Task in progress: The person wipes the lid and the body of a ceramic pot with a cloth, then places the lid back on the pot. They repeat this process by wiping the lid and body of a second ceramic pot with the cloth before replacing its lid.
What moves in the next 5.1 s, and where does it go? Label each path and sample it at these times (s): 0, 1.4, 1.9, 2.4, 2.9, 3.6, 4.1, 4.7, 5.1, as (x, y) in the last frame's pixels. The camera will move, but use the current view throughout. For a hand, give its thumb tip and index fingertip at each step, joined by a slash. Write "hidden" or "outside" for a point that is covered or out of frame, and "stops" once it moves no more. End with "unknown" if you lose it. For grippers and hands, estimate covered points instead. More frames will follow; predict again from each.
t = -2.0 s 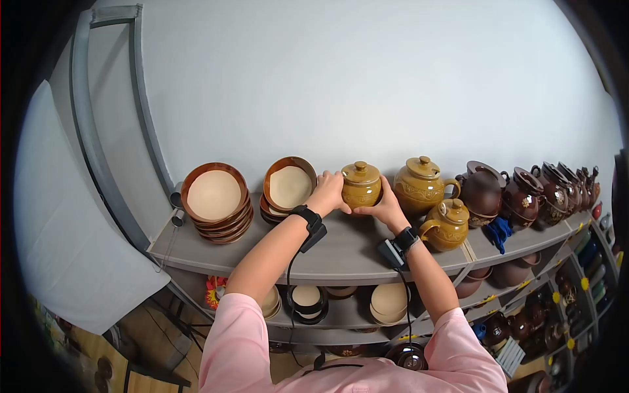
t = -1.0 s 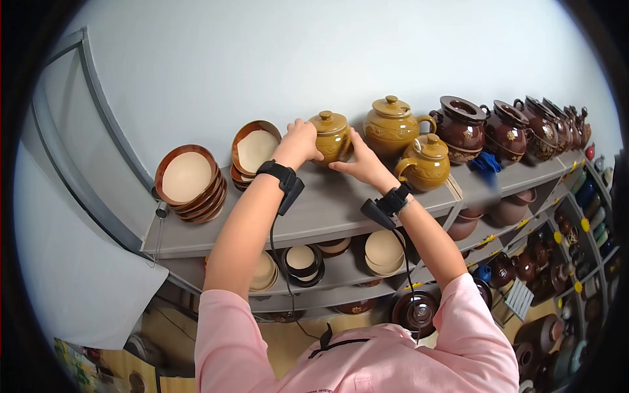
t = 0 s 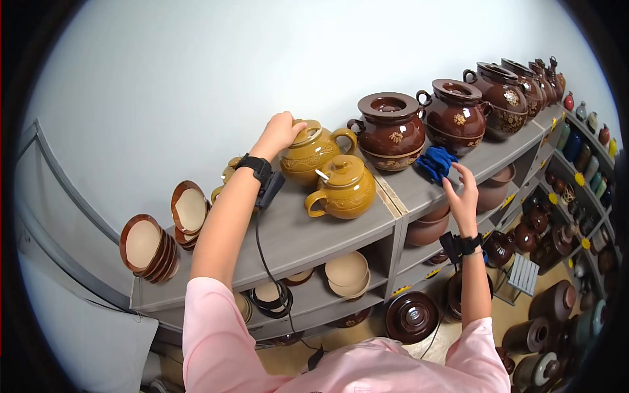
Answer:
yellow notched ceramic lid: (306, 131) (249, 248) (252, 251) (248, 253) (242, 260) (242, 258) (242, 257) stops
blue cloth: (436, 163) (442, 266) (395, 280) (241, 233) (234, 248) (234, 251) (236, 244) (246, 252) (253, 233)
left hand: (305, 125)/(291, 126) (245, 251)/(235, 241) (251, 257)/(238, 240) (256, 272)/(234, 235) (255, 272)/(222, 231) stops
right hand: (445, 180)/(454, 163) (444, 272)/(455, 263) (397, 284)/(410, 272) (244, 243)/(248, 223) (241, 259)/(227, 238) (246, 263)/(230, 253) (232, 248)/(237, 233) (247, 260)/(250, 244) (253, 233)/(259, 220)

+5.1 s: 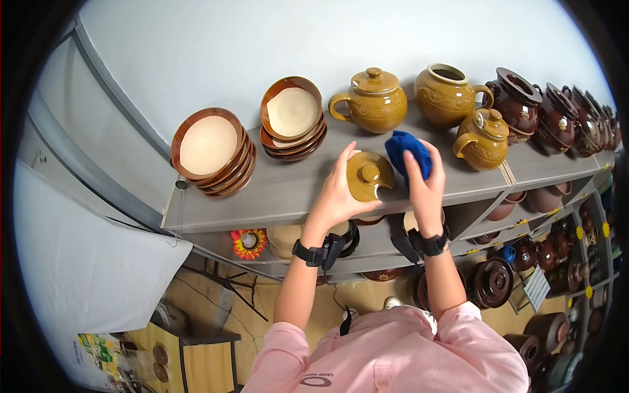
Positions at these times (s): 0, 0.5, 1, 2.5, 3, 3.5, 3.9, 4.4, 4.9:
yellow notched ceramic lid: (370, 176) (360, 181) (372, 185) (387, 210) (397, 236) (394, 252) (391, 239) (383, 220) (388, 218)
blue cloth: (407, 154) (376, 168) (419, 185) (396, 238) (425, 227) (414, 233) (417, 222) (411, 227) (403, 240)
left hand: (378, 202)/(351, 143) (377, 203)/(347, 143) (385, 211)/(345, 151) (378, 233)/(376, 224) (386, 240)/(384, 228) (384, 238)/(390, 226) (378, 231)/(380, 211) (365, 215)/(365, 197) (373, 216)/(370, 197)
right hand: (408, 153)/(412, 142) (370, 178)/(379, 156) (428, 184)/(429, 173) (381, 260)/(387, 234) (411, 238)/(428, 210) (403, 246)/(413, 224) (414, 243)/(421, 214) (407, 253)/(414, 222) (405, 256)/(405, 233)

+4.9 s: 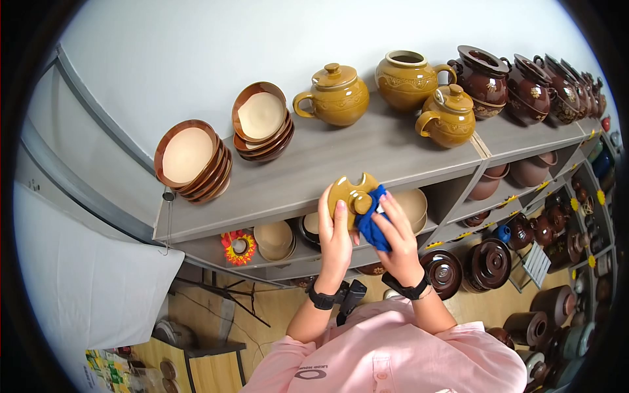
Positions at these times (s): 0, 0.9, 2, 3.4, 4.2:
yellow notched ceramic lid: (355, 201) (352, 198) (387, 221) (358, 203) (355, 201)
blue cloth: (374, 222) (376, 215) (405, 199) (366, 237) (399, 222)
left hand: (339, 201)/(336, 184) (349, 199)/(347, 182) (398, 249)/(392, 207) (328, 196)/(355, 170) (333, 192)/(355, 169)
right hand: (379, 239)/(373, 214) (375, 245)/(363, 224) (407, 208)/(399, 198) (369, 252)/(365, 232) (392, 226)/(403, 207)

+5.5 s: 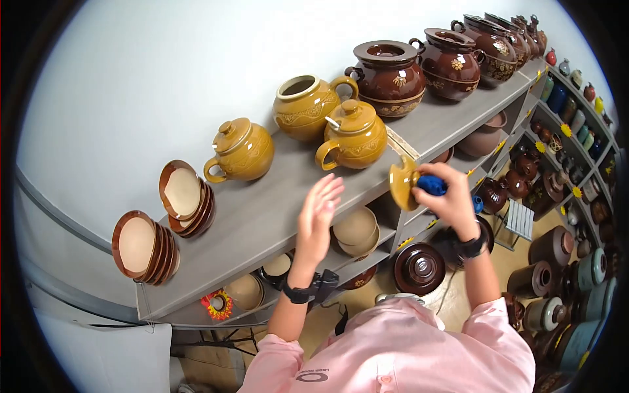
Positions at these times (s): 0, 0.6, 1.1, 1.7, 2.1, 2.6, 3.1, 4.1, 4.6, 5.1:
large yellow ceramic pot: (306, 109) (306, 109) (306, 109) (306, 109) (306, 109) (305, 109) (307, 110) (272, 71) (236, 162) (244, 214)
yellow notched ceramic lid: (404, 183) (418, 131) (409, 132) stops
blue cloth: (431, 185) (428, 117) (416, 118) (428, 120) (400, 84) (364, 90) (363, 94) (320, 46) (311, 141) (308, 208)
left hand: (326, 199)/(330, 175) (298, 191)/(297, 179) (303, 193)/(302, 183) (297, 197)/(293, 176) (284, 106)/(259, 101) (319, 94)/(277, 97) (318, 90)/(284, 75) (284, 60)/(230, 39) (239, 140)/(184, 117) (248, 204)/(208, 176)
right hand: (418, 190)/(421, 170) (427, 126)/(423, 115) (415, 128)/(410, 117) (416, 126)/(416, 114) (373, 81)/(382, 72) (350, 84)/(353, 72) (344, 84)/(345, 74) (317, 51)/(328, 41) (285, 128)/(299, 108) (284, 199)/(301, 179)

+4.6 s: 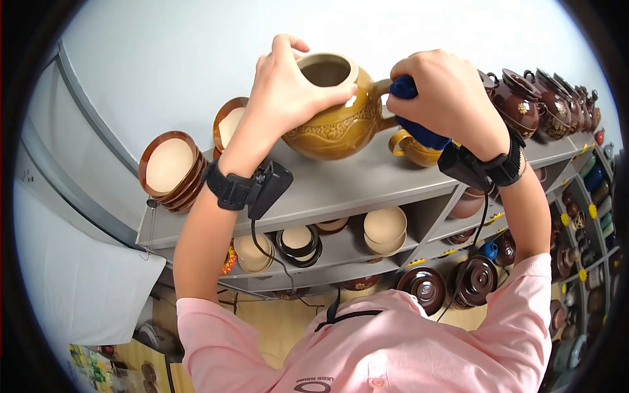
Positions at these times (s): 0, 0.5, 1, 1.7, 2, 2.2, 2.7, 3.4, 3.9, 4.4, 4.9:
large yellow ceramic pot: (330, 110) (310, 164) (310, 160) (305, 157) (296, 159) (293, 157) (281, 157) (292, 156) (291, 156) (290, 151) (287, 151)
blue cloth: (415, 114) (384, 175) (384, 176) (363, 196) (321, 213) (293, 219) (300, 204) (259, 195) (279, 199) (309, 184) (313, 170)
left hand: (348, 89)/(298, 49) (326, 153)/(291, 114) (324, 146)/(296, 110) (301, 150)/(281, 123) (285, 153)/(259, 133) (272, 153)/(253, 140) (247, 186)/(273, 193) (224, 187)/(251, 172) (238, 175)/(260, 168) (260, 182)/(268, 167) (256, 181)/(265, 169)
right hand: (399, 94)/(413, 84) (366, 159)/(385, 148) (364, 156)/(374, 143) (333, 175)/(342, 170) (294, 197)/(306, 196) (270, 204)/(281, 200) (287, 184)/(291, 179) (257, 213)/(242, 189) (288, 224)/(269, 223) (308, 208)/(295, 193) (308, 197)/(301, 166)

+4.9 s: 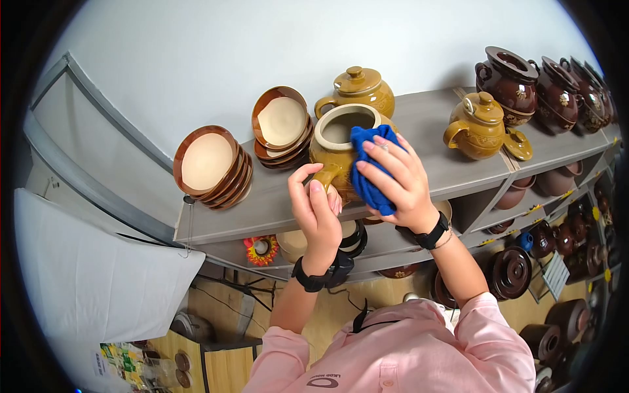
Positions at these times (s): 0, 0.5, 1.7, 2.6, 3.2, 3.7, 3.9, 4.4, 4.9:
large yellow ceramic pot: (350, 150) (356, 154) (363, 152) (371, 157) (356, 158) (365, 157) (365, 157) stops
blue cloth: (374, 167) (403, 166) (370, 192) (412, 168) (379, 150) (413, 165) (413, 172) (387, 186) (395, 142)
left hand: (311, 180)/(320, 166) (316, 183)/(325, 170) (317, 181)/(328, 169) (305, 166)/(318, 166) (295, 158)/(304, 163) (298, 158)/(303, 162) (296, 158)/(302, 161) (294, 159)/(299, 167) (297, 156)/(299, 166)
right hand: (367, 196)/(362, 164) (408, 143)/(400, 136) (354, 216)/(346, 196) (418, 144)/(408, 134) (372, 169)/(385, 121) (416, 142)/(405, 137) (416, 154)/(409, 146) (370, 207)/(396, 160) (386, 143)/(390, 111)

